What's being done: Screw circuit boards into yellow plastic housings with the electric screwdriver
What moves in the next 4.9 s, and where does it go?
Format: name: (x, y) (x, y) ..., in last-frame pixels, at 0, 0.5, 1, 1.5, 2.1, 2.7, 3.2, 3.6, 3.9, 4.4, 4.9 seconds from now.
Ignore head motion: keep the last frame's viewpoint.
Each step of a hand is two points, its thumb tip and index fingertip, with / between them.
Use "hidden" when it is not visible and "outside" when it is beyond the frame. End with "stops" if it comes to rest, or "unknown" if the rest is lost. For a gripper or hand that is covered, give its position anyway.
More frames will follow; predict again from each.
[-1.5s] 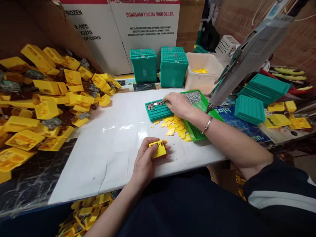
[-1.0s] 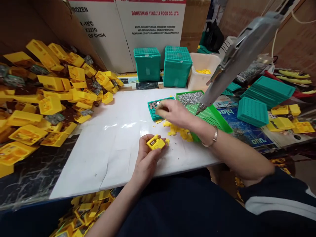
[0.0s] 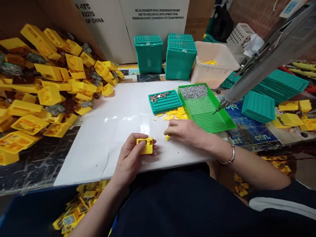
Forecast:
grey electric screwdriver: (267, 61) (267, 61) (267, 61) (267, 61) (263, 46) (262, 63) (262, 65) (274, 50) (267, 65) (266, 67) (264, 67)
yellow plastic housing: (145, 145) (153, 143) (162, 140) (168, 139) (174, 145) (177, 142) (176, 141) (175, 139) stops
small yellow battery cover: (167, 138) (167, 134) (168, 137) (169, 136) (174, 140) (176, 138) (176, 136) (174, 135) stops
left hand: (145, 141)/(146, 138) (155, 137)/(154, 134) (163, 137)/(163, 133) (170, 145)/(171, 136) (178, 142)/(178, 140) (187, 138)/(180, 136) (182, 136)/(179, 134) (177, 136)/(178, 132) stops
right hand: (169, 133)/(167, 134) (169, 135)/(166, 134) (173, 137)/(169, 136) (169, 138)/(165, 131) (229, 92)/(275, 58) (236, 74)/(237, 78) (237, 75)/(240, 79) (235, 72)/(238, 75) (240, 74)/(242, 80) (239, 76)/(241, 82) (237, 77)/(239, 82)

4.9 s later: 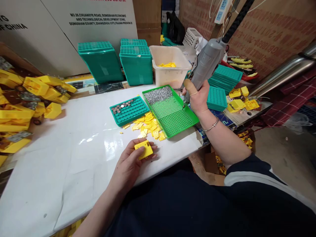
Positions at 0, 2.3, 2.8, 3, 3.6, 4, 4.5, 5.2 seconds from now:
grey electric screwdriver: (205, 67) hidden (194, 70) (183, 54) (200, 72) stops
yellow plastic housing: (144, 149) (129, 173) hidden hidden hidden hidden hidden hidden
yellow plastic housing: hidden hidden hidden hidden (111, 171) (102, 163) (131, 168) (133, 163)
small circuit board: hidden hidden hidden hidden (118, 154) (106, 141) (131, 146) hidden
left hand: (146, 145)/(146, 141) (131, 165)/(134, 156) unknown

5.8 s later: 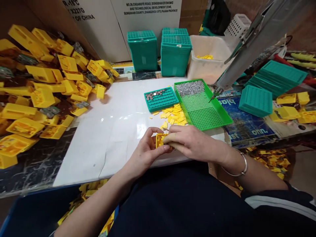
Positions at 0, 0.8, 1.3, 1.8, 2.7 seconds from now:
small circuit board: hidden (176, 139) (169, 141) (161, 142) (164, 140)
left hand: (170, 146)/(162, 134) (169, 145)/(166, 135) (163, 140)/(162, 131) (160, 139)/(164, 131) (162, 140)/(166, 133)
right hand: (167, 144)/(164, 146) (170, 142)/(161, 133) (168, 152)/(160, 147) (167, 142)/(162, 140) (215, 108)/(255, 70)

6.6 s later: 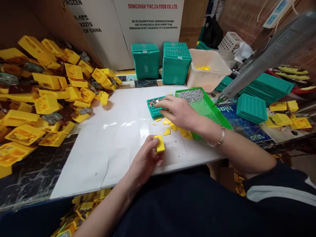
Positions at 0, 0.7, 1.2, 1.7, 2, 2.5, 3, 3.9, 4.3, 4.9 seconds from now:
yellow plastic housing: (159, 144) (155, 147) (156, 144) (155, 142) (156, 142) (148, 139) (145, 137) (155, 141) (156, 142) (157, 144)
silver button cell battery: hidden hidden (156, 138) (157, 136) (158, 135) (160, 133) (153, 133) (157, 133) (158, 133) hidden
left hand: (160, 138)/(161, 139) (160, 151)/(156, 139) (165, 149)/(158, 134) (164, 148)/(159, 135) (163, 148)/(157, 135) (154, 143)/(149, 129) (144, 133)/(147, 127) (149, 135)/(156, 132) (149, 136)/(155, 133) (151, 137)/(157, 133)
right hand: (162, 110)/(156, 110) (154, 104)/(151, 107) (159, 139)/(158, 140) (160, 144)/(158, 142) (159, 138)/(159, 140) (161, 132)/(163, 133) (154, 133)/(157, 134) (164, 133)/(156, 134) (161, 133)/(158, 134) (160, 139)/(153, 142)

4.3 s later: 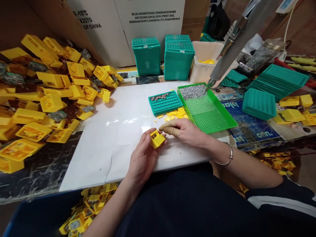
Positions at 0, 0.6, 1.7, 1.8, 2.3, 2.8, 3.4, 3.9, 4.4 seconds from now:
silver button cell battery: (159, 130) hidden (153, 138) (153, 138) hidden hidden hidden hidden hidden
left hand: (150, 133)/(156, 130) (152, 134)/(158, 130) (160, 142)/(157, 133) (160, 143)/(157, 133) (162, 145)/(155, 130) (156, 140)/(158, 135) (157, 139)/(157, 137) (162, 139)/(163, 135) (163, 140)/(164, 135)
right hand: (162, 130)/(159, 131) (161, 136)/(154, 140) (165, 100)/(165, 99) (163, 104)/(163, 104) (158, 138)/(156, 139) (161, 128)/(162, 124) (171, 125)/(172, 126) (172, 141)/(168, 139) (172, 138)/(171, 137)

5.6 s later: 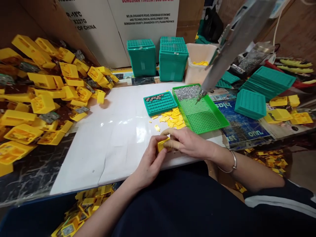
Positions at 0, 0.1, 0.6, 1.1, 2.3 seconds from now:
grey electric screwdriver: (233, 43) (233, 43) (233, 43) (220, 59) (244, 64)
yellow plastic housing: (163, 144) (163, 147) (167, 146) (173, 144) (171, 141)
small yellow battery cover: (164, 140) (164, 144) (167, 141) (172, 140) (169, 136)
left hand: (165, 148)/(167, 140) (165, 150)/(168, 142) (170, 137)/(172, 139) (178, 139)/(176, 139) (172, 137)/(174, 133)
right hand: (163, 144)/(161, 139) (161, 146)/(162, 140) (214, 78)/(231, 51) (196, 78)/(193, 77) (201, 93)/(187, 105)

